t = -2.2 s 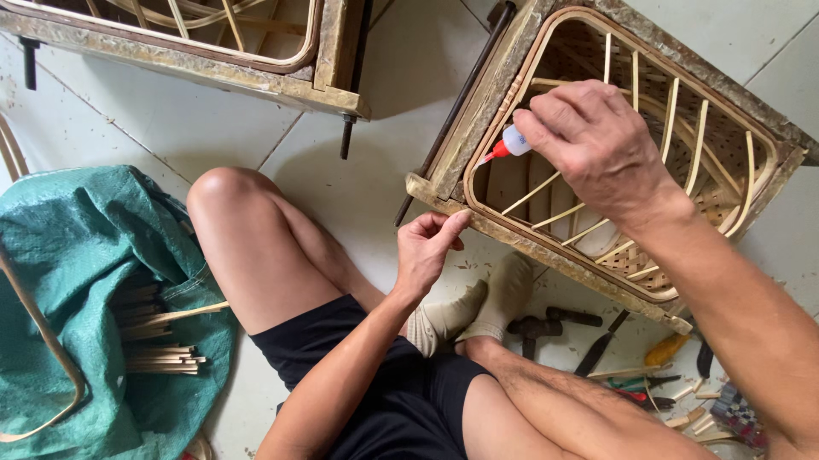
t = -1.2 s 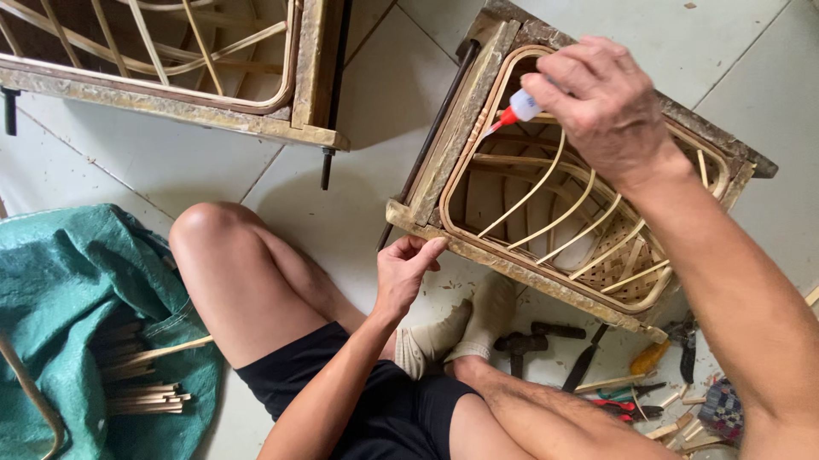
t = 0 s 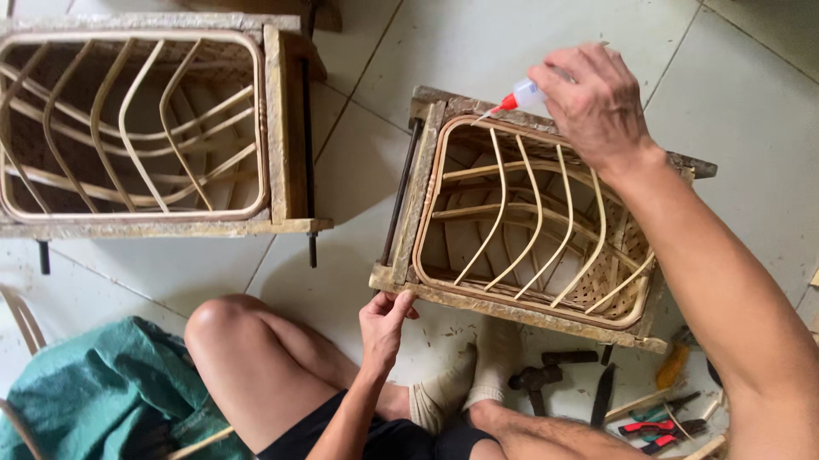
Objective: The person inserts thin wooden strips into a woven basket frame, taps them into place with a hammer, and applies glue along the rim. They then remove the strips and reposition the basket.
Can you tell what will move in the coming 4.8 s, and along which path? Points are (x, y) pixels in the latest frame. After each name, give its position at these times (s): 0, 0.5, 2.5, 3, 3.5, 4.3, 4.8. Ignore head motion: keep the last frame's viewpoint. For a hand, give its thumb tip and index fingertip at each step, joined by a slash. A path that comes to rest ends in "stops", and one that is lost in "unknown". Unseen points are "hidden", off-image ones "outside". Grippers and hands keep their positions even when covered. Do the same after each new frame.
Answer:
small glue bottle with red nozzle: (525, 95) (539, 130) (714, 271) (652, 277) (746, 262) (713, 260) (694, 259)
wooden mold with woven basket: (537, 220) (552, 222) (548, 185) (548, 185) (548, 185) (548, 185) (524, 181)
wooden mold with woven basket: (141, 125) (141, 125) (141, 125) (141, 125) (141, 125) (162, 65) (132, 40)
left hand: (408, 294)/(412, 300) (411, 287)/(414, 293) (207, 291)/(187, 289) (204, 292)/(181, 289) unknown
right hand: (544, 88)/(540, 80) (546, 142)/(552, 124) (702, 278)/(695, 268) (654, 279)/(634, 289) (725, 267)/(734, 262) (673, 245)/(659, 243) (677, 265)/(647, 263)

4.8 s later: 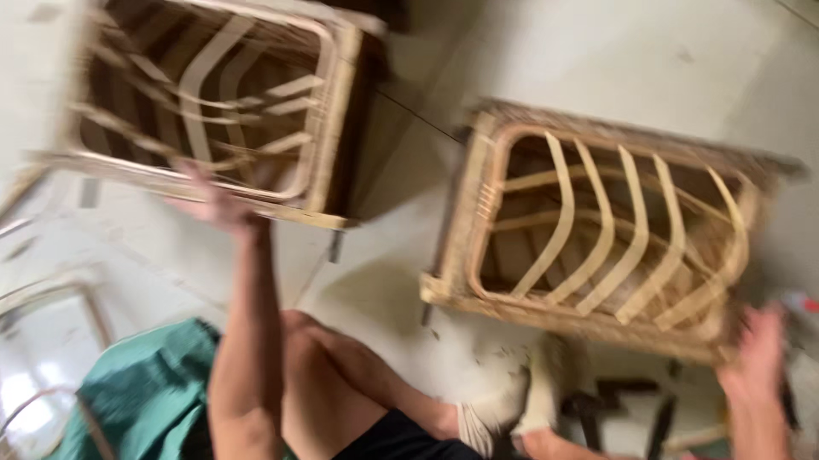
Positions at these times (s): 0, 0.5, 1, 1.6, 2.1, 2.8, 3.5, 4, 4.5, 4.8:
wooden mold with woven basket: (612, 233) (580, 248) (574, 243) (593, 192) (595, 215) (258, 331) (290, 301) (378, 299) (394, 295) (352, 313)
wooden mold with woven basket: (205, 102) (221, 107) (186, 140) stops
green woven plastic sack: (141, 402) (141, 402) (141, 402) (141, 402) (141, 402) (141, 402) (141, 402) outside outside outside
left hand: (191, 145)/(167, 163) (241, 162)/(155, 135) (488, 343)/(482, 313) (389, 286)/(357, 238) (449, 294)/(432, 294) (247, 402)/(237, 420) (255, 388)/(247, 369) (299, 414)/(261, 409) outside/(290, 457) outside/(315, 449)
right hand: (777, 313)/(733, 302) (748, 291)/(705, 286) (736, 287)/(691, 268) (727, 251)/(705, 252) (754, 255)/(726, 240) (396, 367)/(387, 331) (450, 425)/(426, 387) (612, 357)/(581, 309) (507, 420)/(506, 371) (479, 440)/(477, 389)

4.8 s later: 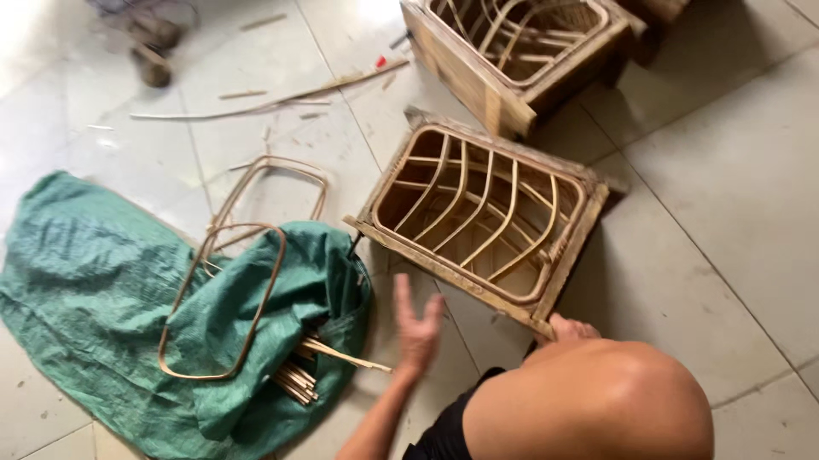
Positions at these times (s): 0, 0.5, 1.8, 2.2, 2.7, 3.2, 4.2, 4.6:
wooden mold with woven basket: (479, 217) (461, 204) (533, 100) stops
wooden mold with woven basket: (665, 13) (665, 13) outside outside outside outside outside outside
bunch of short bamboo strips: hidden hidden outside outside outside outside (761, 253) (736, 247)
left hand: (437, 298)/(402, 274) (431, 242)/(392, 236) outside outside (651, 13)/outside (719, 152)/(734, 125) (680, 240)/(675, 194) (679, 238)/(673, 199)
right hand: (528, 352)/(541, 327) (469, 339)/(473, 307) (726, 241)/(749, 236) (709, 226)/(751, 219) (699, 217)/(740, 210) (774, 242)/outside (782, 210)/(810, 208) (700, 193)/(713, 225)

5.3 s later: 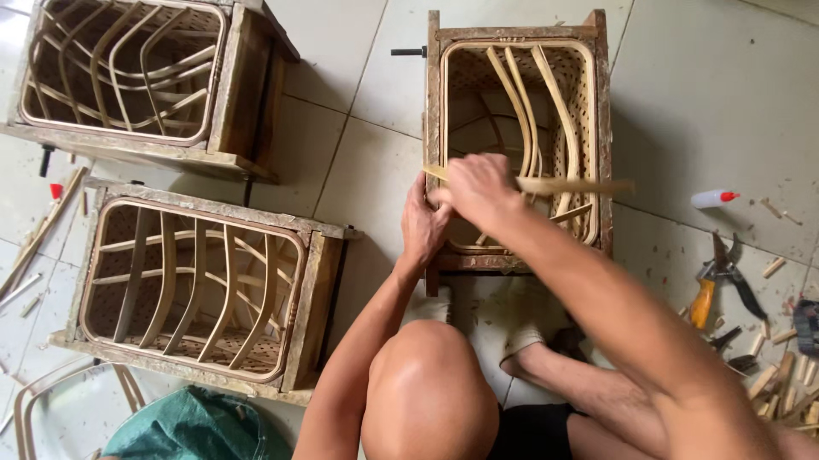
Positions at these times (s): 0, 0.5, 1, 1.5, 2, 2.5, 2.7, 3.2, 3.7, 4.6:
wooden mold with woven basket: (518, 147) (526, 136) (557, 117) (535, 152) (525, 181) (524, 174) (521, 178) (520, 179) (523, 178) (532, 182)
bunch of short bamboo strips: (525, 185) (508, 246) outside hidden hidden hidden hidden hidden hidden hidden
bunch of long bamboo strips: (537, 128) (537, 128) (537, 128) (537, 128) (546, 175) (542, 178) (539, 182) (544, 175) (662, 158) hidden
bunch of bent bamboo strips: hidden hidden hidden hidden (532, 166) (532, 166) (532, 166) (532, 166) (532, 166) (516, 189)
left hand: (451, 193)/(424, 172) (420, 181)/(417, 168) (509, 264)/(503, 217) (495, 287)/(492, 249) (458, 127)/(424, 83) (458, 125)/(426, 83) (456, 128)/(423, 81) (459, 128)/(424, 85) (453, 129)/(415, 90) (457, 141)/(425, 110)
right hand: (439, 205)/(467, 194) (461, 232)/(464, 230) (773, 346)/outside (705, 205)/(729, 187) (543, 94)/(549, 106) (509, 82)/(522, 77) (523, 91)/(525, 111) (509, 101)/(526, 105) (658, 42)/(651, 65) (533, 168)/(535, 166)

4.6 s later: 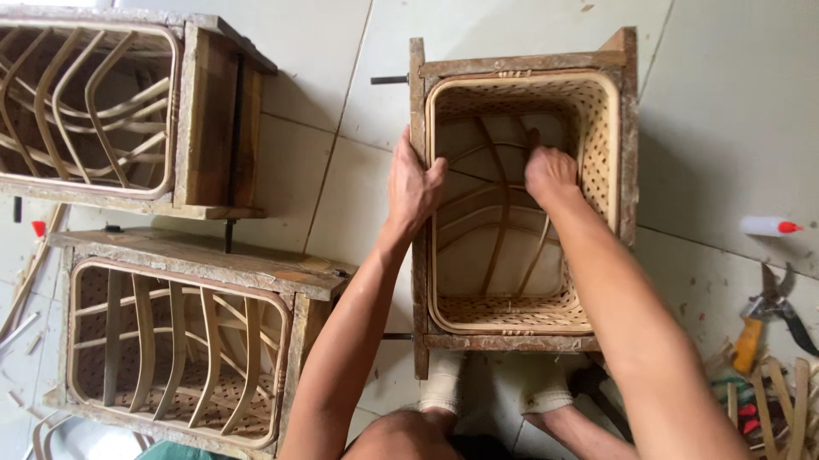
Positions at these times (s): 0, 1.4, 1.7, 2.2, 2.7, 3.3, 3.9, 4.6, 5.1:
wooden mold with woven basket: (522, 204) (512, 192) (518, 195) (514, 191) (516, 181) (516, 188) (517, 190) (516, 177) (512, 186)
bunch of bent bamboo strips: (512, 198) (470, 142) (391, 127) (393, 116) (397, 111) (399, 119) (398, 119) (390, 104) (389, 104)
left hand: (439, 159)/(403, 123) (480, 176)/(481, 201) (441, 181)/(404, 169) (439, 175)/(404, 172) (432, 172)/(401, 175) (434, 174)/(401, 176) (433, 174)/(403, 172) (429, 167)/(398, 168) (419, 162)/(396, 167)
right hand: (536, 168)/(538, 165) (521, 73)/(495, 55) (456, 166)/(462, 135) (471, 168)/(469, 168) (479, 185)/(470, 179) (493, 208)/(477, 205) (457, 223)/(455, 208) (453, 220)/(470, 210) (422, 146)/(421, 155)

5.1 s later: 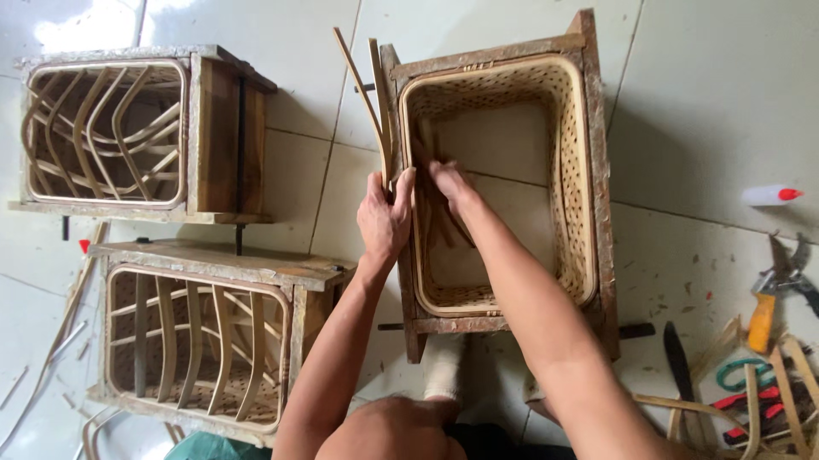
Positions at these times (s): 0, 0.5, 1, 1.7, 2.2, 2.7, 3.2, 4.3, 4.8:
wooden mold with woven basket: (496, 189) (496, 197) (497, 223) (497, 223) (516, 175) (506, 179) (505, 178) (500, 167) (519, 150)
bunch of bent bamboo strips: (379, 121) (384, 115) (469, 147) (90, 82) (339, 127) (310, 131) (326, 91) hidden hidden
left hand: (411, 173)/(392, 179) (411, 172)/(394, 187) (484, 230)/(455, 196) (171, 101)/(203, 100) (347, 152)/(321, 156) (339, 154)/(325, 177) (321, 115)/(314, 86) (463, 309)/(464, 283) (497, 294)/(499, 260)
right hand: (423, 158)/(424, 168) (457, 141)/(444, 145) (487, 106)/(456, 129) (553, 83)/outside (570, 163)/(642, 120) (574, 159)/(624, 132) (572, 158)/(622, 133) (577, 161)/(622, 129) (618, 214)/(655, 152)

